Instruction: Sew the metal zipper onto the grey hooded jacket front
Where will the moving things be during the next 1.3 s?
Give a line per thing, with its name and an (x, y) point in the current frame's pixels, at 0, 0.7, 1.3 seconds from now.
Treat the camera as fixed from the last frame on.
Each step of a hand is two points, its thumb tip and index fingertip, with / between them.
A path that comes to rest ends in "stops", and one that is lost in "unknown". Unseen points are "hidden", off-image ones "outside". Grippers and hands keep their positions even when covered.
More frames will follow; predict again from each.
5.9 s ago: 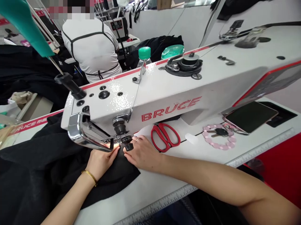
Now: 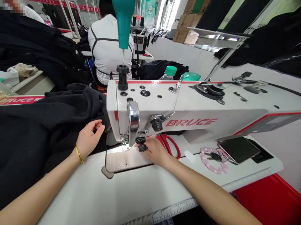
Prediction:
dark grey hooded jacket: (49, 131) outside outside
left hand: (103, 126)/(104, 123) (41, 219)/(65, 190) outside/(41, 223)
right hand: (137, 143)/(142, 152) (102, 198)/(87, 181) outside

